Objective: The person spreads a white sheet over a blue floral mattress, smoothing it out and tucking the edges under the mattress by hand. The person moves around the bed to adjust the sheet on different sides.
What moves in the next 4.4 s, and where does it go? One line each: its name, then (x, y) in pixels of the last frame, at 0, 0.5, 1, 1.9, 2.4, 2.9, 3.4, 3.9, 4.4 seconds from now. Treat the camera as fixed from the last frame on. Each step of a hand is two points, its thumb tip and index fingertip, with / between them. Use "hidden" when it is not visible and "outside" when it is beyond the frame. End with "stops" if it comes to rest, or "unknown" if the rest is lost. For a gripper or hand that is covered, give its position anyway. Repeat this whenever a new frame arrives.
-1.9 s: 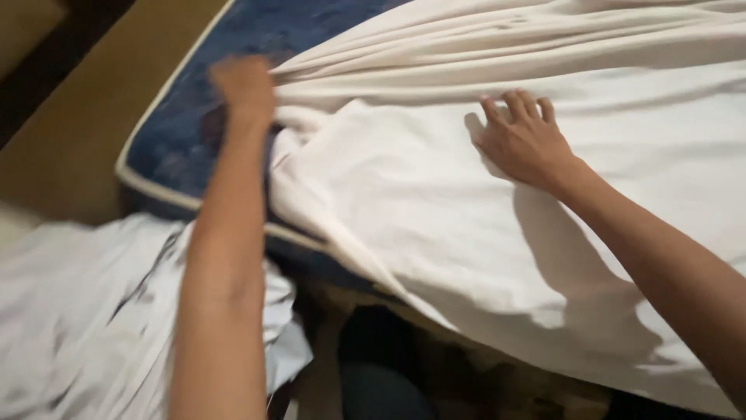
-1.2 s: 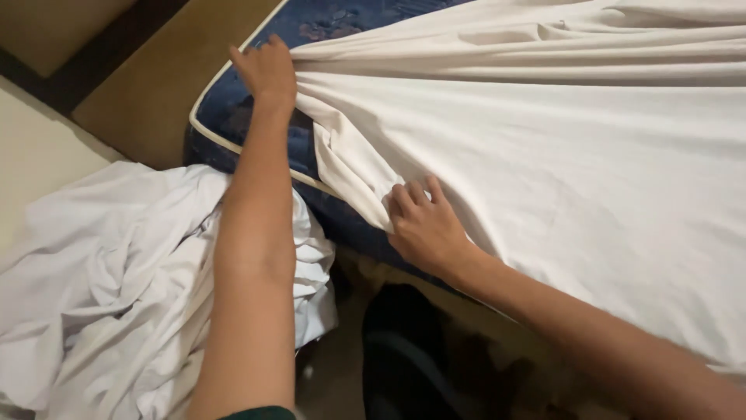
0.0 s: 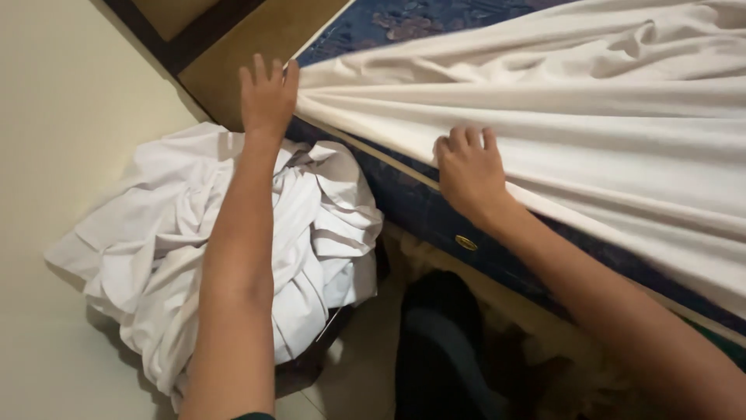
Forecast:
white bed sheet: (571, 117) (600, 157) (647, 189) (631, 89) (695, 99) outside stops
left hand: (291, 81)/(292, 62) (298, 96)/(302, 52) (447, 84)/(435, 52) (467, 99)/(441, 61) (480, 140)/(452, 112) (620, 109)/(520, 66) unknown
right hand: (450, 165)/(448, 148) (456, 244)/(448, 197) (476, 277)/(478, 262) (561, 149)/(581, 110) (554, 150)/(566, 117) outside unknown

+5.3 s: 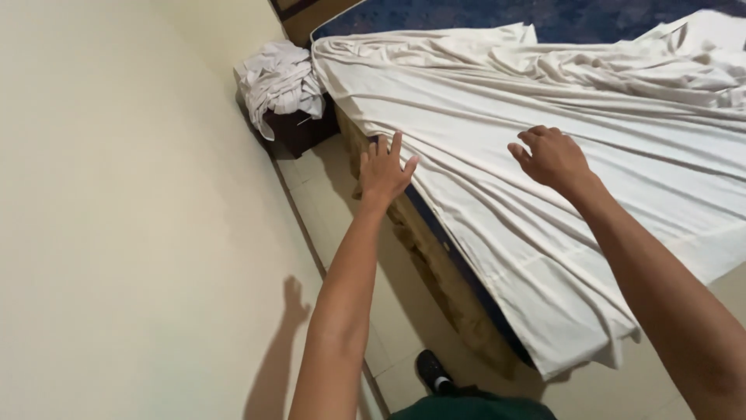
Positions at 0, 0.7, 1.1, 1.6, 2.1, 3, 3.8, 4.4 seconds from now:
left hand: (416, 157)/(397, 131) (697, 221)/(671, 182) outside outside outside outside outside outside
right hand: (511, 148)/(519, 143) outside outside outside outside outside outside outside

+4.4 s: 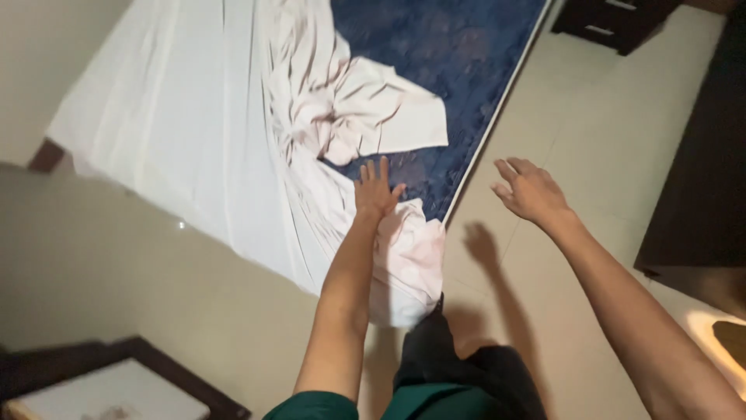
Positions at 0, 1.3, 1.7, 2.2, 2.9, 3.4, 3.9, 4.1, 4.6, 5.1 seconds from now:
white bed sheet: (262, 134) (321, 219) (314, 216) (315, 208) (322, 208) (324, 199) (335, 186) (332, 189) (333, 193) (325, 187)
left hand: (403, 189)/(380, 161) (383, 235)/(372, 227) (383, 239)/(374, 233) (411, 223)/(413, 220) (420, 232)/(400, 235) (442, 221)/(420, 212) (399, 219)/(373, 219) (394, 224)/(372, 223) (389, 227)/(384, 224) (405, 220)/(401, 217)
right hand: (492, 190)/(496, 164) (399, 218)/(390, 210) (396, 224)/(388, 216) (403, 217)/(398, 205) (406, 202)/(403, 195) (448, 188)/(442, 183) (483, 178)/(480, 164) (440, 198)/(440, 179) (429, 190)/(429, 186) (440, 184)/(437, 181)

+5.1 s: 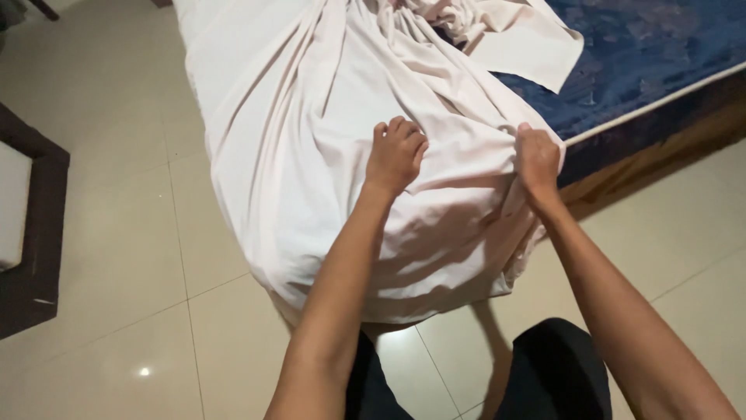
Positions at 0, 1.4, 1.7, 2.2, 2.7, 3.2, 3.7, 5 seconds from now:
white bed sheet: (361, 134) (361, 150) (395, 159) (400, 156) (408, 145) (404, 148) (412, 142) (383, 106)
left hand: (425, 146)/(423, 140) (435, 150)/(419, 131) (438, 147)/(424, 124) (444, 143)/(439, 141) (445, 136)/(422, 110) (433, 133)/(416, 112) (430, 131)/(425, 124) (524, 66)/(497, 45)
right hand: (516, 133)/(512, 135) (523, 123)/(541, 119) (644, 140)/(662, 144) (514, 130)/(521, 114) (515, 113)/(530, 98) (580, 102)/(591, 95) (533, 100)/(556, 79) (601, 132)/(612, 130)

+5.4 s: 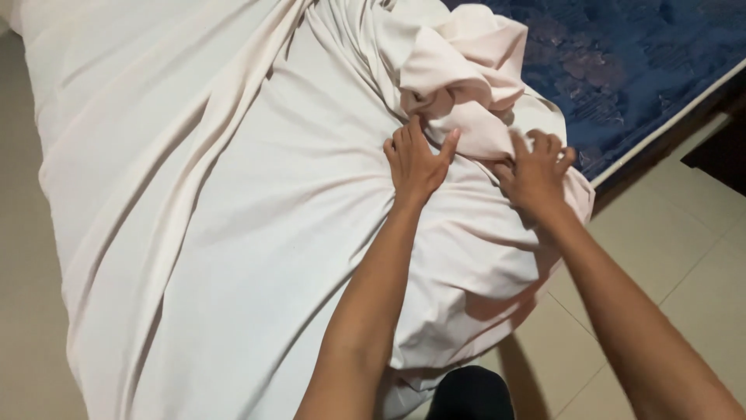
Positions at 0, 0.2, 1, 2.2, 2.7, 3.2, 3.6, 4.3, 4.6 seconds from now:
white bed sheet: (286, 187) (288, 177) (340, 189) (377, 210) (392, 207) (367, 197) (379, 152) (369, 178) (356, 188)
left hand: (457, 135)/(417, 115) (453, 134)/(415, 108) (450, 144)/(429, 117) (494, 147)/(491, 112) (506, 138)/(520, 102) (487, 120)/(476, 106) (505, 117)/(480, 109) (483, 123)/(473, 111) (447, 118)/(435, 108)
right hand: (498, 166)/(513, 137) (510, 157)/(516, 145) (519, 126)/(524, 106) (522, 125)/(531, 89) (523, 132)/(539, 107) (531, 124)/(549, 117) (546, 107)/(570, 78) (702, 13)/outside (573, 74)/(585, 65)

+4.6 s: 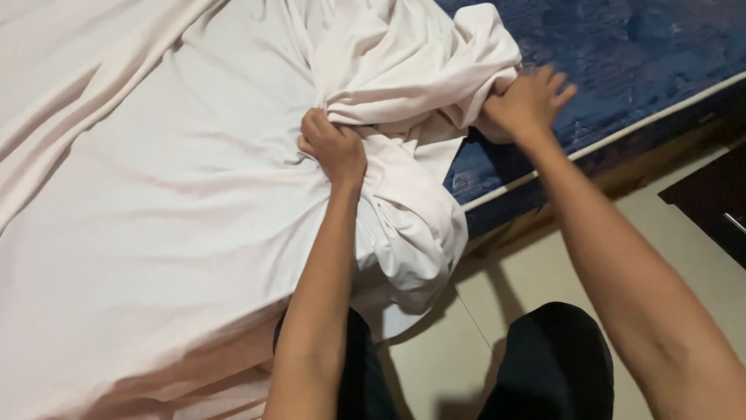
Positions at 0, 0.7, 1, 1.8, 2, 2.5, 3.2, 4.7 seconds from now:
white bed sheet: (227, 181) (231, 187) (227, 181) (225, 187) (227, 178) (236, 174) (254, 173) (282, 164)
left hand: (339, 120)/(327, 108) (342, 125)/(331, 107) (341, 124)/(330, 104) (402, 142)/(388, 113) (388, 133)/(373, 114) (372, 127)/(362, 115) (481, 147)/(486, 129) (488, 190)/(472, 148)
right hand: (492, 91)/(512, 82) (444, 142)/(508, 92) (436, 146)/(464, 130) (438, 173)/(460, 151) (427, 162)/(452, 138) (656, 136)/(682, 117) (533, 160)/(564, 110) (721, 148)/(727, 147)

